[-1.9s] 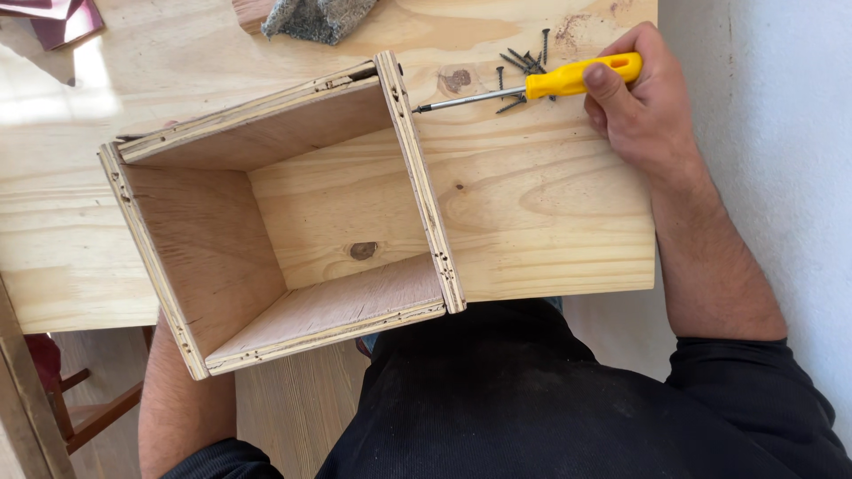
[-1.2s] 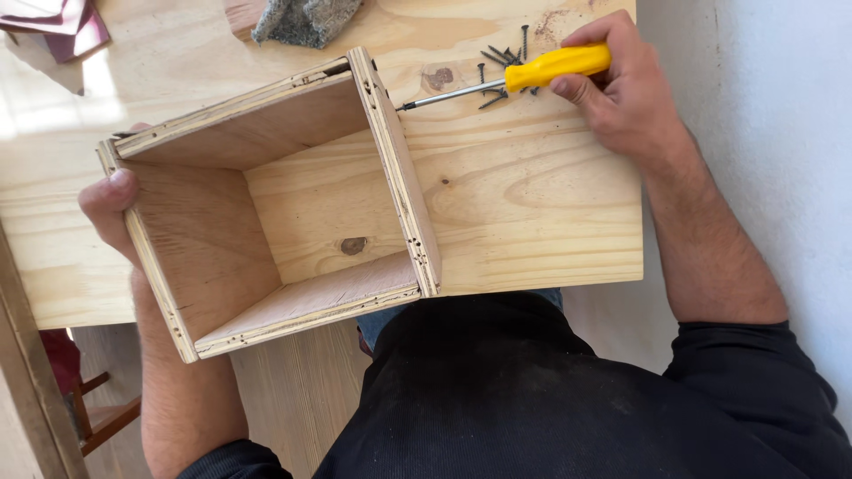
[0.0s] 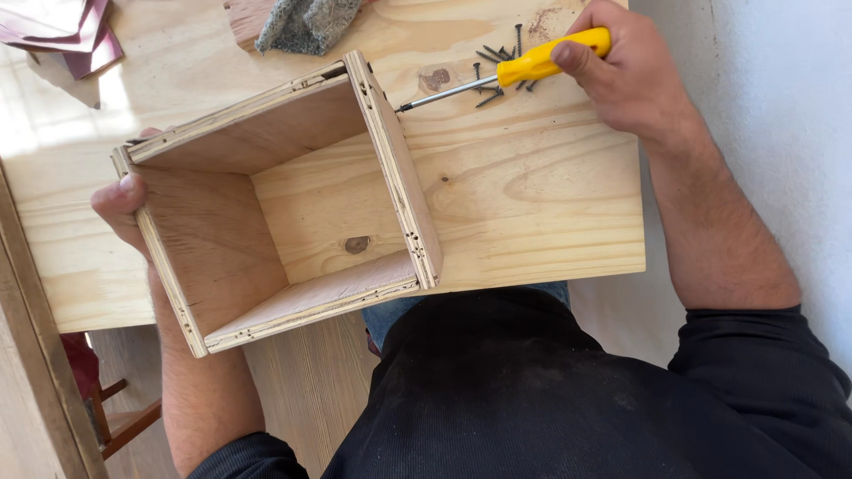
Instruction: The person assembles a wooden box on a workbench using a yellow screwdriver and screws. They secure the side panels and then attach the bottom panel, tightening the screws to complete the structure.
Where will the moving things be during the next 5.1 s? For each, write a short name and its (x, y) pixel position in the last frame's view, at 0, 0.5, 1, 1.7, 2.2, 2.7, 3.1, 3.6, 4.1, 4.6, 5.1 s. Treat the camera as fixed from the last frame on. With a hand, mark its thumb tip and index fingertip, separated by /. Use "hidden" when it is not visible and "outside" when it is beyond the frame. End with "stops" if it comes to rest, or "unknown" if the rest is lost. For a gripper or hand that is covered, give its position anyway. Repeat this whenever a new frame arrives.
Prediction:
plywood box frame: (277, 208) (278, 212) (331, 237) (396, 240) stops
yellow screwdriver: (515, 72) (516, 75) (580, 135) (643, 159) (653, 154) (649, 159) (645, 156) (648, 163) (649, 151) (646, 149) (643, 155)
dark screw: (398, 110) (401, 118) (465, 149) (524, 162) (528, 159) stops
left hand: (133, 183)/(168, 158) (134, 187)/(174, 151) (193, 185)/(229, 155) (278, 179)/(315, 144) (284, 174)/(321, 144) stops
right hand: (551, 44)/(572, 53) (561, 55)/(574, 38) (610, 142)/(627, 111) (709, 143)/(699, 153) (728, 149)/(715, 136) (672, 170)/(706, 141) (658, 180)/(697, 129) (674, 178)/(735, 145) (697, 160)/(728, 133) (721, 147)/(722, 129) (712, 163)/(709, 148)

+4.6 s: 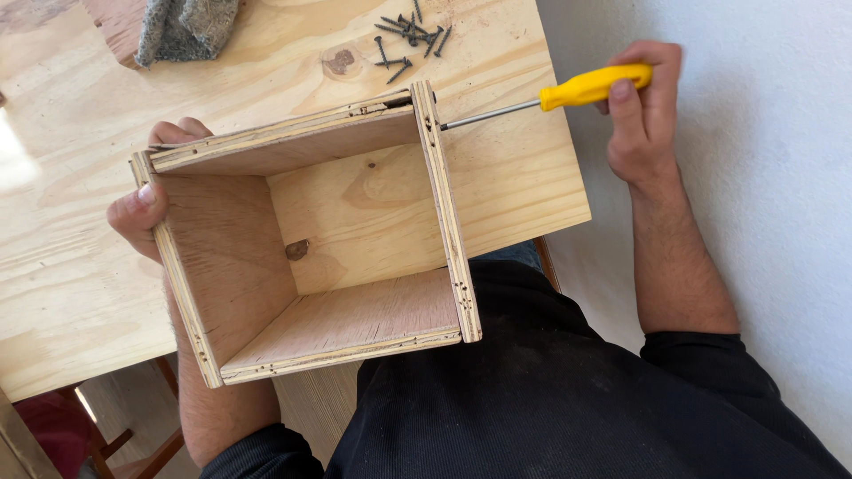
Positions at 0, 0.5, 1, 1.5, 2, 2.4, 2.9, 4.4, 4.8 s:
right hand: (621, 81)/(621, 62) (617, 99)/(618, 85) (612, 91)/(603, 77) (607, 99)/(611, 82) (597, 89)/(591, 85) (604, 76)/(599, 89) (599, 85)/(603, 87) (572, 37)/(614, 84) (587, 2)/(590, 65)

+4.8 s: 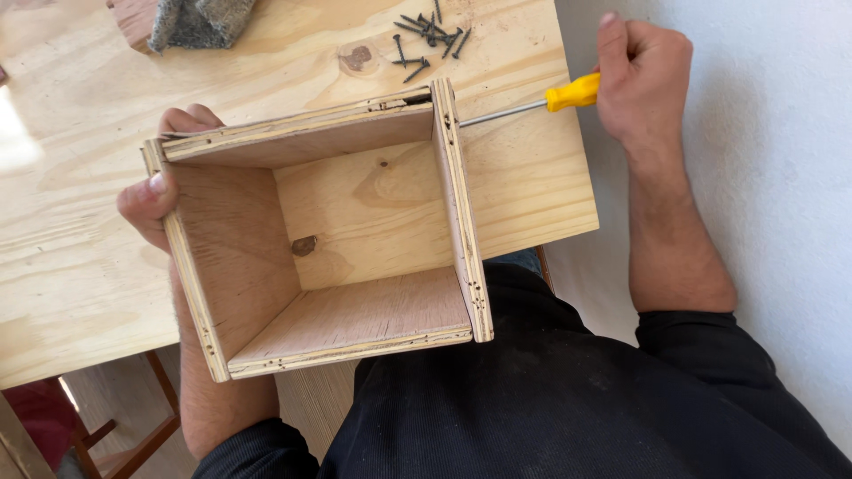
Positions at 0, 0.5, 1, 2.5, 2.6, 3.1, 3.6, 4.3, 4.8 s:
plywood box frame: (319, 232) (334, 239) (336, 234) (222, 215) (246, 225) stops
yellow screwdriver: (556, 98) (559, 106) (565, 142) (512, 156) (515, 161) (575, 185) (562, 195) (631, 185) (627, 218)
dark screw: hidden hidden hidden hidden hidden hidden hidden (434, 254) (479, 291)
left hand: (163, 185)/(205, 151) (164, 190)/(199, 150) (179, 174)/(191, 126) (201, 103)/(182, 90) (248, 17)/(221, 56) (401, 19)/(388, 23) (394, 41)/(369, 56) (423, 261)/(424, 259) (474, 301)/(470, 288)
right hand: (608, 13)/(606, 76) (599, 29)/(627, 90) (569, 150)/(578, 138) (524, 161)/(535, 147) (527, 168)/(539, 153) (588, 193)/(597, 179) (572, 203)/(583, 188) (692, 207)/(694, 172) (681, 241)/(690, 211)

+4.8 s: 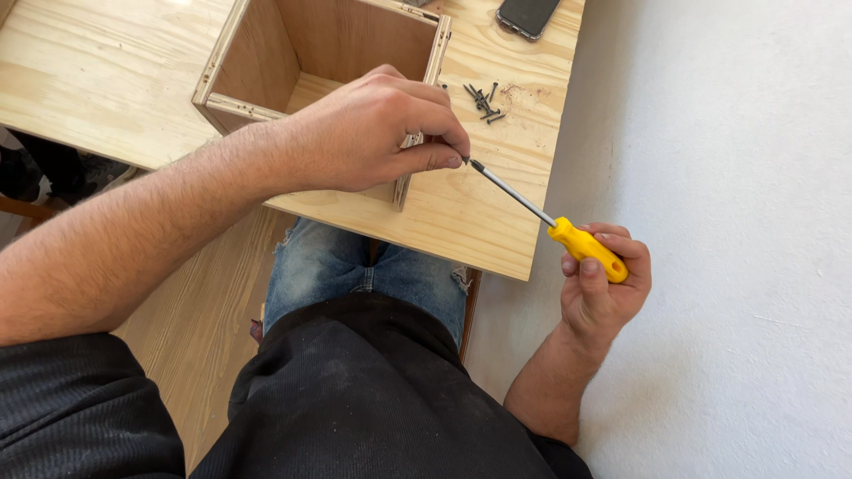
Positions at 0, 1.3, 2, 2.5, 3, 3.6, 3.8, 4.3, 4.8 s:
plywood box frame: (324, 80) (324, 80) (321, 71) (316, 68) (313, 68) (307, 65) (305, 66) (323, 74) (325, 67)
yellow screwdriver: (562, 230) (553, 224) (548, 226) (548, 231) (548, 227) (542, 215) stops
dark screw: (466, 160) (448, 176) (440, 169) (435, 177) (434, 173) (426, 166) (433, 180) (435, 181) (440, 187)
left hand: (461, 159)/(460, 160) (448, 175)/(438, 177) (447, 164)/(425, 168) (441, 169)/(416, 174) (440, 161)/(417, 168) (429, 161)/(411, 166) (421, 174)/(419, 146) (227, 68)/(242, 61) (226, 71)/(238, 62)
right hand: (589, 256)/(601, 244) (592, 247)/(614, 236) (582, 253)/(612, 244) (585, 254)/(610, 245) (581, 250)/(608, 240) (578, 234)/(599, 223) (571, 232)/(589, 220) (582, 232)/(598, 208) (597, 237)/(574, 220)

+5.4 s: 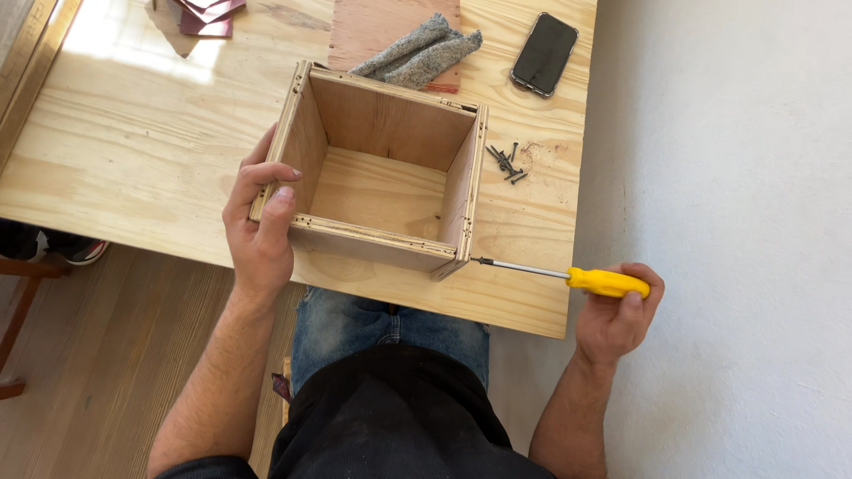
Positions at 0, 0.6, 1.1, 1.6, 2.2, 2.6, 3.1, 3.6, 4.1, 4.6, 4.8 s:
left hand: (286, 190)/(295, 184) (287, 194)/(293, 184) (288, 195)/(294, 185) (286, 196)/(293, 187) (450, 297)/(480, 246) (451, 281)/(455, 253) (459, 275)/(459, 249) (453, 280)/(448, 255) (453, 285)/(459, 250) stops
right hand: (644, 295)/(629, 269) (664, 300)/(624, 254) (649, 294)/(653, 267) (632, 298)/(640, 274) (630, 304)/(638, 274) (649, 305)/(629, 278) (678, 311)/(656, 281) (642, 318)/(641, 285) (657, 314)/(633, 293) (622, 319)/(642, 284) (620, 309)/(641, 288)

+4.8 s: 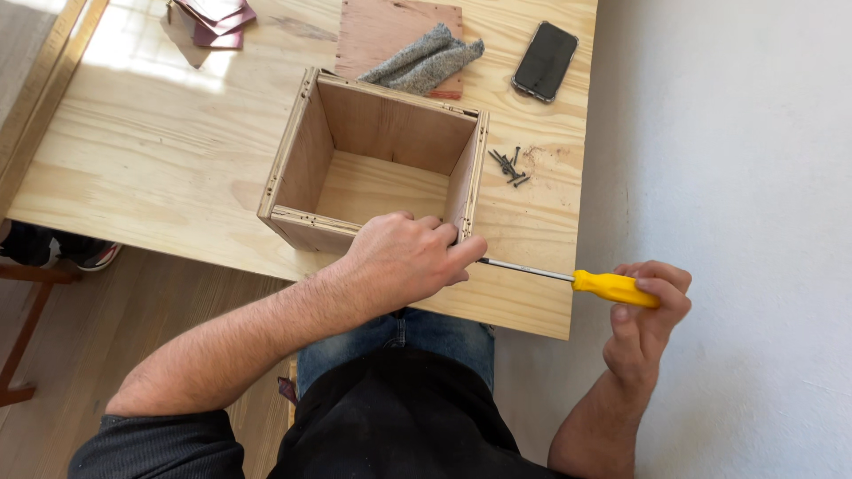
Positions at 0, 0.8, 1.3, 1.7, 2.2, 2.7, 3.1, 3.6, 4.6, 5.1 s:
yellow screwdriver: (582, 281) (579, 291) (582, 282) (583, 283) (578, 288) (580, 287) (570, 281) (563, 280) (581, 286) (572, 281)
dark screw: (481, 259) (479, 261) (480, 260) (480, 263) (478, 262) (478, 261) (472, 260) stops
left hand: (458, 275)/(465, 247) (459, 274)/(465, 245) (461, 269)/(452, 253) (464, 258)/(452, 254) (463, 268)/(450, 254) stops
right hand: (623, 302)/(644, 281) (625, 312)/(635, 291) (649, 292)/(637, 280) (639, 308)/(638, 283) (655, 315)/(636, 289) (658, 317)/(634, 289) (640, 301)/(618, 280) (614, 297)/(604, 276) (663, 313)/(641, 285) (662, 318)/(638, 260)

